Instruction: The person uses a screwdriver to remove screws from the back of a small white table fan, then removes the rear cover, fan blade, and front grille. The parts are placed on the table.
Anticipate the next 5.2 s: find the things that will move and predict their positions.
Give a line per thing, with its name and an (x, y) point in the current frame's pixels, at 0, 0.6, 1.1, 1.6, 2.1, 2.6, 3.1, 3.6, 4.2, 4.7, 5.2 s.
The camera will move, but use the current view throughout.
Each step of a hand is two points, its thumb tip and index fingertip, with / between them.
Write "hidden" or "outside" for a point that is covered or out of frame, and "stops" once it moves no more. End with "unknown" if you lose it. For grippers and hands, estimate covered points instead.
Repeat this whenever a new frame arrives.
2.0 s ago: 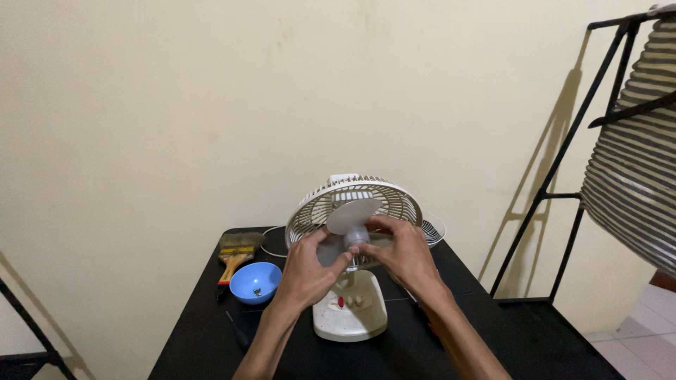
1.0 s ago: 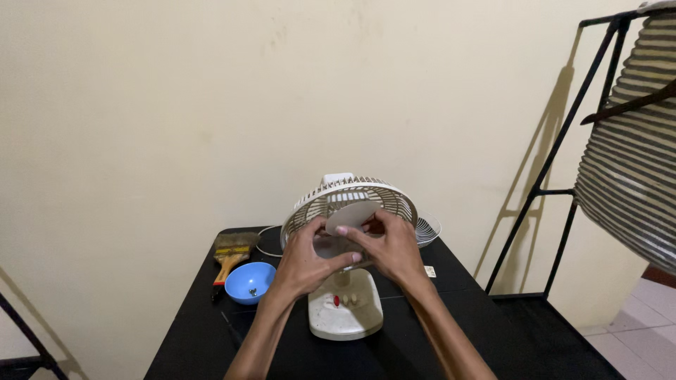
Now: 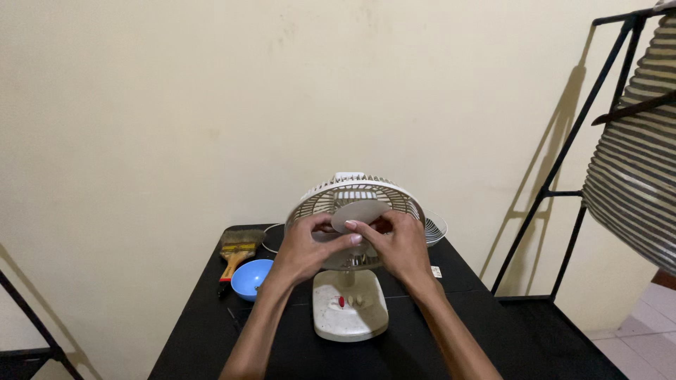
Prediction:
left hand: (358, 240)/(345, 228) (354, 240)/(343, 226) (339, 216)/(340, 234) (339, 215)/(342, 231) (343, 226)/(345, 230) (333, 219)/(340, 228) (327, 210)/(339, 227) (334, 224)/(348, 231) (336, 231)/(344, 231) (353, 266)/(348, 232) (360, 266)/(349, 234)
right hand: (353, 228)/(367, 226) (351, 226)/(368, 232) (351, 218)/(366, 226) (353, 218)/(366, 223) (362, 223)/(367, 220) (383, 209)/(372, 223) (370, 215)/(367, 228) (369, 218)/(368, 228) (369, 223)/(368, 229) (363, 263)/(365, 222) (360, 261)/(363, 222)

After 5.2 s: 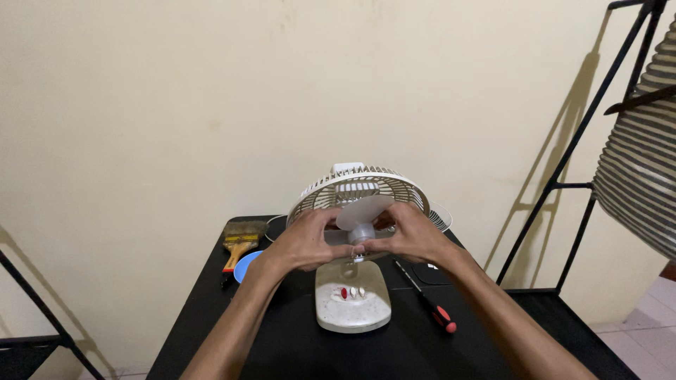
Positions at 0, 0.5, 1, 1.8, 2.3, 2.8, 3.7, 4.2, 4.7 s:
translucent three-blade fan propeller: (360, 233) (360, 233) (359, 234) (361, 236) (358, 249) (365, 253) (457, 316) (503, 277) (498, 289)
left hand: (362, 257)/(352, 225) (360, 259)/(353, 234) (358, 262)/(355, 231) (358, 264)/(353, 235) (352, 278)/(352, 246) (359, 280)/(359, 245) (452, 313)/(445, 311) (473, 311)/(456, 271) (471, 337)/(464, 302)
right hand: (362, 253)/(366, 213) (364, 254)/(368, 211) (366, 257)/(363, 213) (365, 259)/(363, 214) (363, 276)/(357, 232) (367, 278)/(364, 230) (472, 332)/(454, 310) (521, 284)/(516, 279) (512, 295)/(511, 294)

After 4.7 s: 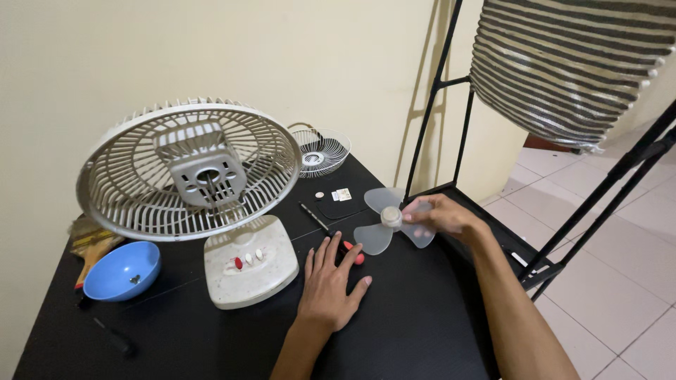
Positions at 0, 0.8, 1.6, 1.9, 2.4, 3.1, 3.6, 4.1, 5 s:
translucent three-blade fan propeller: (392, 217) (376, 214) (372, 213) (380, 214) (383, 218) (382, 221) (370, 237) stops
long screwdriver with red and black handle: (332, 234) (332, 234) (332, 234) (332, 234) (323, 237) (326, 236) (315, 234) (321, 237) (309, 253)
left hand: (367, 281)/(356, 245) (361, 282)/(351, 249) (358, 281)/(348, 251) (358, 282)/(348, 252) (353, 281)/(340, 252) (346, 267)/(329, 234) (227, 279)/(217, 262) (244, 281)/(222, 264) (271, 286)/(225, 249)
right hand: (405, 220)/(405, 219) (392, 212)/(392, 212) (393, 209)/(396, 202) (400, 210)/(402, 202) (403, 214)/(399, 209) (389, 201)/(404, 203) (303, 276)/(312, 254) (311, 276)/(311, 260) (317, 275)/(320, 242)

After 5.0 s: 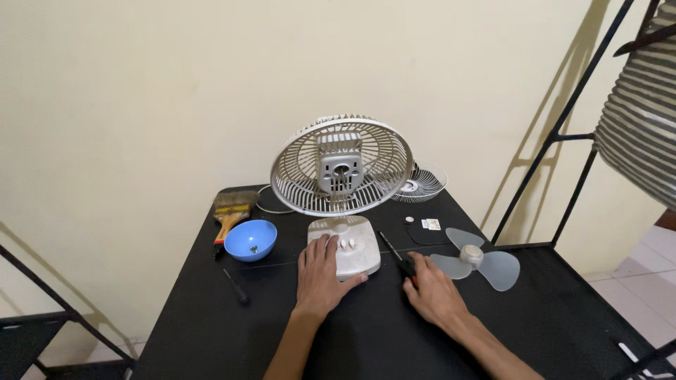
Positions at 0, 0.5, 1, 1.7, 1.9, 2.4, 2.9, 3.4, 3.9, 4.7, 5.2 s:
long screwdriver with red and black handle: (401, 261) (413, 243) (411, 245) (397, 239) (390, 235) (381, 232) (382, 230) (384, 227) (382, 224) (352, 255) (351, 257)
small white table fan: (341, 197) (341, 197) (341, 197) (341, 197) (341, 197) (341, 197) (341, 197) (339, 188) (339, 185) (338, 182) (335, 177)
left hand: (365, 279)/(334, 238) (361, 270)/(327, 231) (355, 266)/(329, 235) (336, 239)/(309, 214) (330, 222)/(290, 196) (321, 189)/(280, 154) (314, 171)/(277, 141) (324, 117)/(316, 120) (321, 105)/(311, 116) (321, 101)/(310, 114) (311, 77)/(305, 103)
right hand: (406, 281)/(413, 253) (417, 265)/(424, 238) (416, 266)/(419, 238) (399, 260)/(403, 237) (391, 255)/(396, 233) (384, 254)/(389, 230) (384, 252)/(388, 229) (384, 250)/(388, 228) (384, 243)/(388, 222) (358, 267)/(360, 251) (358, 268)/(359, 251)

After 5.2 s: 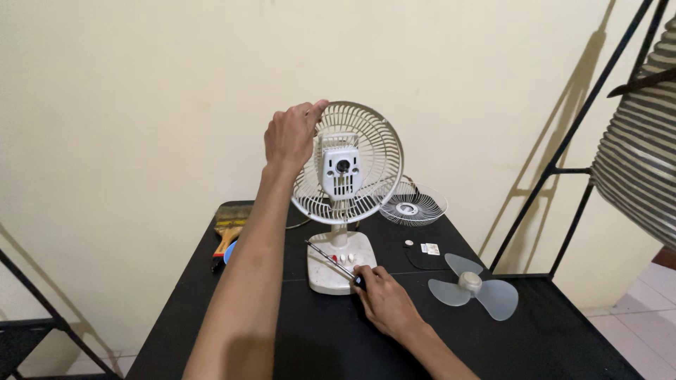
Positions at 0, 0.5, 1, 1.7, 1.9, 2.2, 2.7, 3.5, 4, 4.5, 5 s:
long screwdriver with red and black handle: (352, 277) (352, 276) (367, 266) (389, 224) (388, 224) (391, 216) (389, 200) (386, 193) (386, 190) (385, 183) (389, 193)
left hand: (325, 101)/(317, 124) (327, 102)/(311, 115) (307, 189)/(282, 173) (327, 227)/(312, 194) (333, 236)/(331, 202) (348, 252)/(345, 215) stops
right hand: (358, 288)/(360, 271) (359, 287)/(360, 270) (370, 280)/(374, 268) (393, 244)/(398, 225) (391, 246)/(396, 227) (399, 239)/(404, 218) (397, 215)/(400, 211) (384, 201)/(404, 208) (389, 191)/(403, 215) (387, 193)/(403, 193) (403, 198)/(407, 201)

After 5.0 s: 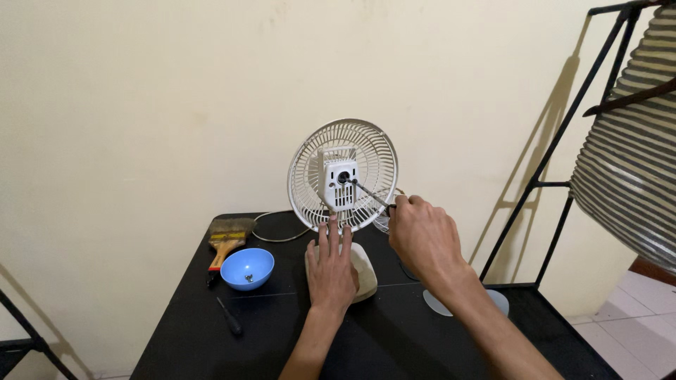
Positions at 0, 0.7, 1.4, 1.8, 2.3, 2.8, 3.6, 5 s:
right hand: (401, 212)/(405, 215) (384, 218)/(403, 211) (391, 212)/(404, 210) (389, 219)/(399, 200) (397, 206)/(409, 233) (395, 221)/(405, 203) (395, 206)/(415, 230) (387, 225)/(402, 207)

